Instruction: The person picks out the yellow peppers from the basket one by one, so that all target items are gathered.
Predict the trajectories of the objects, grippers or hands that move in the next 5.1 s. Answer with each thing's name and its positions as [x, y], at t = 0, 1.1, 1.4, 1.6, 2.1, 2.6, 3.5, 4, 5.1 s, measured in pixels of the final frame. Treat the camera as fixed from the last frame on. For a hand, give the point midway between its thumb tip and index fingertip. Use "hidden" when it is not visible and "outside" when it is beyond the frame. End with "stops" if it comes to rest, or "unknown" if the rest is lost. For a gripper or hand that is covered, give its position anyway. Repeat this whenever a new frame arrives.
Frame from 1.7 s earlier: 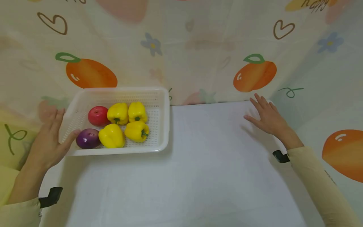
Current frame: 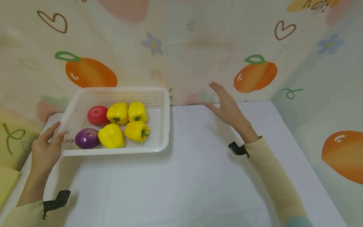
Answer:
yellow bell pepper: [137, 132] [137, 132] [137, 132] [137, 132] [137, 132] [135, 131] [131, 134] [132, 124] [181, 96]
right hand: [203, 94] [153, 107] [146, 110] [141, 113] [132, 124] [136, 131] [129, 132] [128, 125] [175, 96]

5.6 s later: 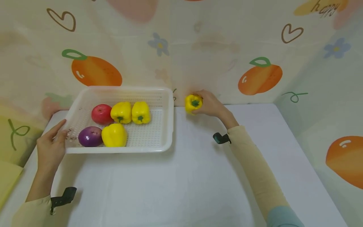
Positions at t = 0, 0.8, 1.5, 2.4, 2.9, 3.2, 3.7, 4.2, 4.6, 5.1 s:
right hand: [188, 104] [191, 106] [186, 97] [154, 97] [141, 106] [137, 111] [129, 111] [126, 121] [135, 118] [136, 118]

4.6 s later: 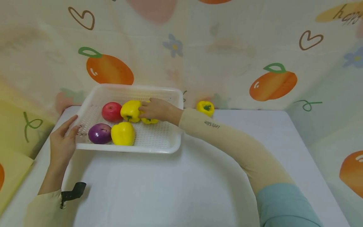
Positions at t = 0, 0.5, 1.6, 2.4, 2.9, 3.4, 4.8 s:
yellow bell pepper: [149, 113] [149, 113] [150, 97] [183, 89] [211, 89] [226, 97] [230, 109]
right hand: [144, 117] [145, 118] [148, 98] [180, 91] [206, 91] [223, 97] [228, 107]

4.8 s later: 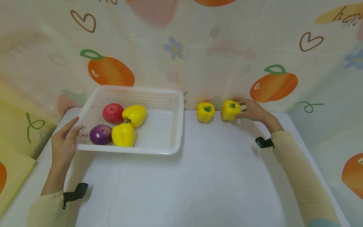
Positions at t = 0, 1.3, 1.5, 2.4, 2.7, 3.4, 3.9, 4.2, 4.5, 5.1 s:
right hand: [229, 108] [208, 97] [202, 96] [166, 93] [149, 89] [129, 106] [122, 122] [122, 123] [125, 120] [134, 111]

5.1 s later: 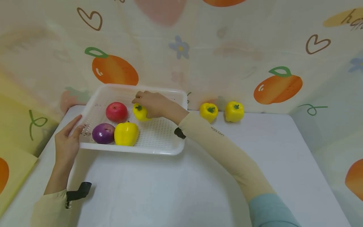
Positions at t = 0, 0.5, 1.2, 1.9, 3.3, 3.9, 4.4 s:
yellow bell pepper: [142, 112] [153, 100] [187, 92] [232, 89] [259, 113] stops
right hand: [137, 110] [149, 97] [182, 92] [228, 89] [257, 110] [259, 101] [239, 88]

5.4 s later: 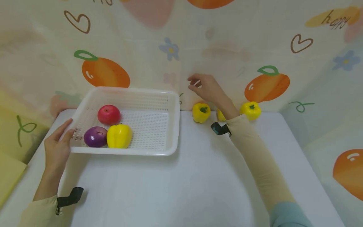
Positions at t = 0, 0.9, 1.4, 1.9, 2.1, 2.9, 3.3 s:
yellow bell pepper: [119, 136] [119, 136] [119, 136] [119, 137] [119, 137] [128, 122] [145, 107]
right hand: [185, 85] [134, 111] [121, 125] [117, 128] [115, 131] [123, 116] [141, 105]

